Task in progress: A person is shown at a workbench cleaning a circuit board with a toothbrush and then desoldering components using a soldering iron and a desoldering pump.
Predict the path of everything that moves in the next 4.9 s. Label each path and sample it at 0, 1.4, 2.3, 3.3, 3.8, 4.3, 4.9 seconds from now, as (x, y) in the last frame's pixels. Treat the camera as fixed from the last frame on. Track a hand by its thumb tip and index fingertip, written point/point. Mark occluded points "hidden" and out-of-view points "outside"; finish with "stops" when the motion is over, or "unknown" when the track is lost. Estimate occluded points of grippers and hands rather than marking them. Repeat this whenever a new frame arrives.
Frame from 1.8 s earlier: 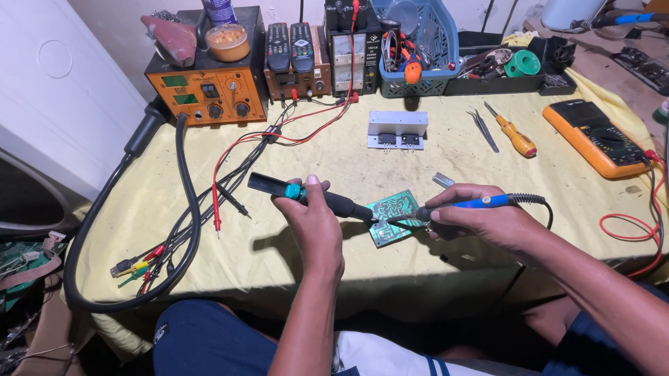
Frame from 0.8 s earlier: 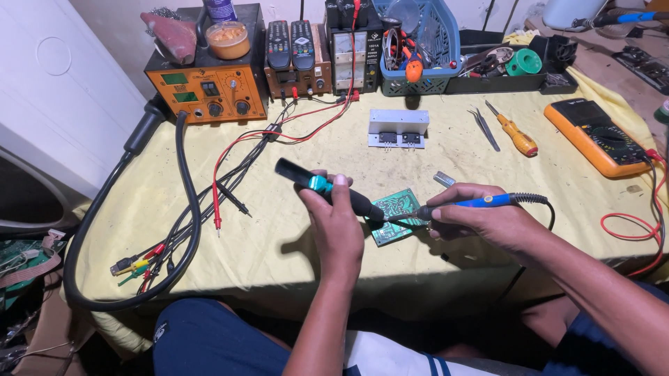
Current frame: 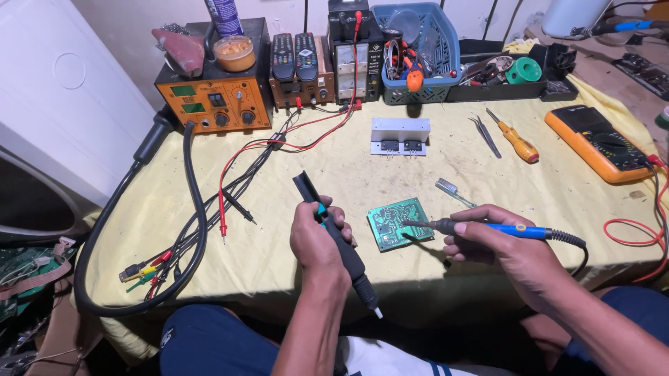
black and teal desoldering pump: (340, 245) (357, 242) (346, 247) (354, 244) stops
blue soldering iron: (489, 229) (465, 256) (481, 257) (470, 250) stops
green circuit board: (400, 225) (400, 220) (396, 212) stops
left hand: (317, 207)/(328, 205) (372, 239)/(372, 244) (369, 225)/(368, 219) (377, 231)/(376, 235) (376, 231)/(376, 235) (377, 231)/(375, 235) (375, 233)/(374, 229)
right hand: (457, 227)/(450, 223) (433, 245)/(426, 241) (449, 245)/(443, 236) (439, 239)/(432, 234) stops

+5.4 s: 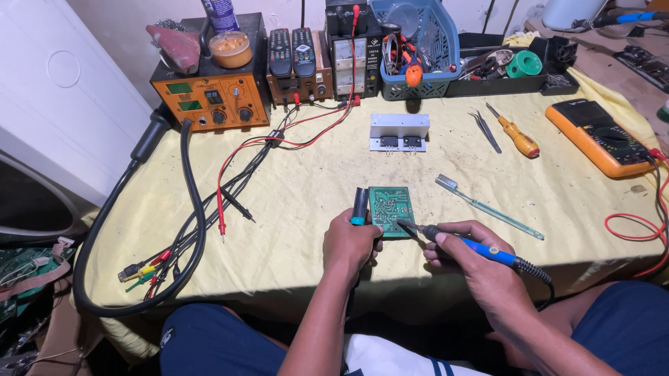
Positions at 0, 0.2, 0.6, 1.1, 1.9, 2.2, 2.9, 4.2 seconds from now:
black and teal desoldering pump: (355, 242) (355, 243) (355, 243) (354, 243) (355, 242) (339, 241) (336, 174) (354, 170)
blue soldering iron: (470, 245) (471, 246) (470, 245) (467, 240) (470, 234) (470, 233) (471, 234) (488, 232)
left hand: (374, 231)/(373, 226) (374, 230)/(373, 225) (374, 231)/(373, 226) (373, 232)/(371, 228) (374, 231)/(370, 228) (351, 211)/(344, 208) (334, 155)/(325, 151) (359, 156)/(350, 146)
right hand: (440, 235)/(433, 229) (441, 235)/(433, 231) (440, 234)/(434, 230) (435, 230)/(429, 230) (437, 226)/(433, 229) (437, 226)/(433, 228) (438, 226)/(433, 227) (453, 223)/(448, 223)

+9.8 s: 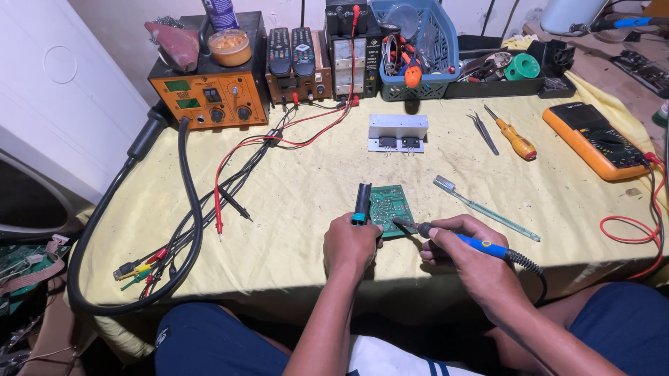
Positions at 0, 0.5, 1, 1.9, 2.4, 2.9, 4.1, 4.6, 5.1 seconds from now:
black and teal desoldering pump: (356, 235) (357, 235) (355, 236) (334, 175) (346, 171) (357, 167) (349, 231) (362, 239) (360, 237)
blue soldering iron: (463, 240) (461, 240) (463, 237) (464, 235) (464, 236) (464, 236) (493, 248) (483, 244) (475, 242)
left hand: (375, 227)/(375, 232) (376, 227)/(375, 232) (376, 227)/(374, 231) (336, 157)/(328, 155) (349, 152)/(342, 152) (366, 150)/(360, 151) (330, 189)/(350, 199) (383, 227)/(378, 228) (383, 228)/(364, 215)
right hand: (433, 230)/(426, 230) (431, 232)/(422, 231) (432, 229)/(428, 230) (433, 229)/(426, 228) (433, 229)/(425, 228) (433, 229)/(426, 228) (460, 233)/(454, 230) (451, 231)/(446, 231) (445, 231)/(438, 230)

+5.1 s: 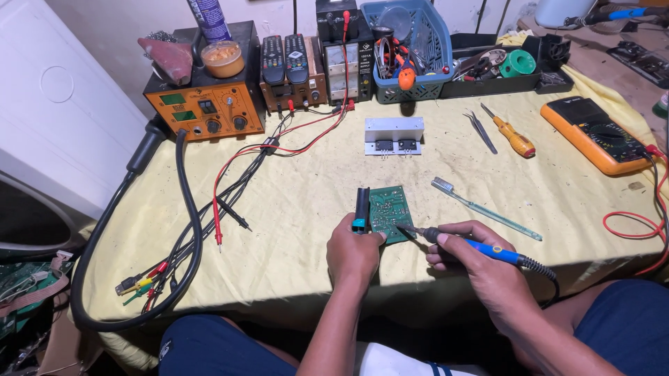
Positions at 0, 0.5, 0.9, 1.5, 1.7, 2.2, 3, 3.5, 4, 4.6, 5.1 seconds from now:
black and teal desoldering pump: (359, 242) (358, 242) (359, 243) (359, 243) (359, 243) (359, 241) (357, 241) (332, 192) (338, 189) (346, 184) (350, 179)
blue soldering iron: (473, 245) (469, 247) (472, 250) (470, 249) (472, 248) (471, 248) (471, 227) stops
left hand: (381, 233)/(362, 220) (381, 233)/(366, 220) (381, 233)/(364, 219) (381, 233)/(373, 223) (381, 233)/(367, 218) (379, 232)/(364, 217) (378, 237)/(373, 227) (327, 170)/(322, 171) (342, 167)/(325, 168) (351, 163)/(335, 163) (361, 164)/(345, 162)
right hand: (442, 235)/(435, 234) (439, 239)/(431, 234) (440, 241)/(434, 236) (438, 241)/(432, 236) (443, 239)/(437, 235) (438, 240)/(434, 235) (434, 227)/(431, 224) stops

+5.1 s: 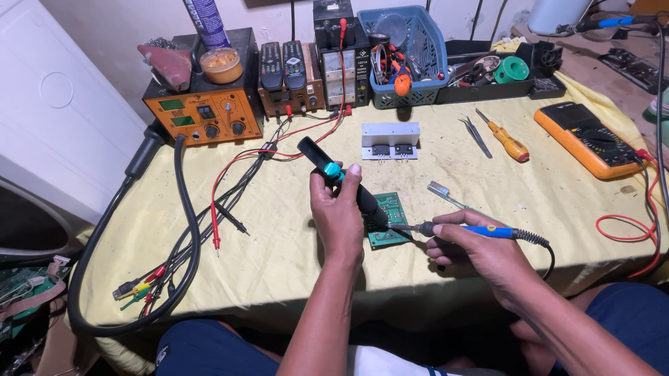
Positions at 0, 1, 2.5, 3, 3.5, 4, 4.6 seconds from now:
black and teal desoldering pump: (346, 184) (339, 256) (350, 249) (379, 259) (377, 260) (379, 254) (384, 264)
blue soldering iron: (468, 230) (508, 246) (493, 243) (480, 213) (490, 208) (463, 207) (460, 215)
green circuit board: (387, 219) (387, 219) (393, 223) (421, 217) (432, 230) (420, 243) (426, 245)
left hand: (356, 170)/(341, 168) (308, 194)/(342, 225) (378, 235)/(375, 226) (406, 240)/(406, 226) (401, 223)/(404, 222) (416, 211)/(410, 220) (411, 223)/(407, 233)
right hand: (431, 229)/(429, 225) (474, 235)/(470, 229) (459, 227)/(452, 221) (425, 219)/(456, 181) (439, 227)/(465, 178) (412, 251)/(435, 179) (412, 254)/(429, 184)

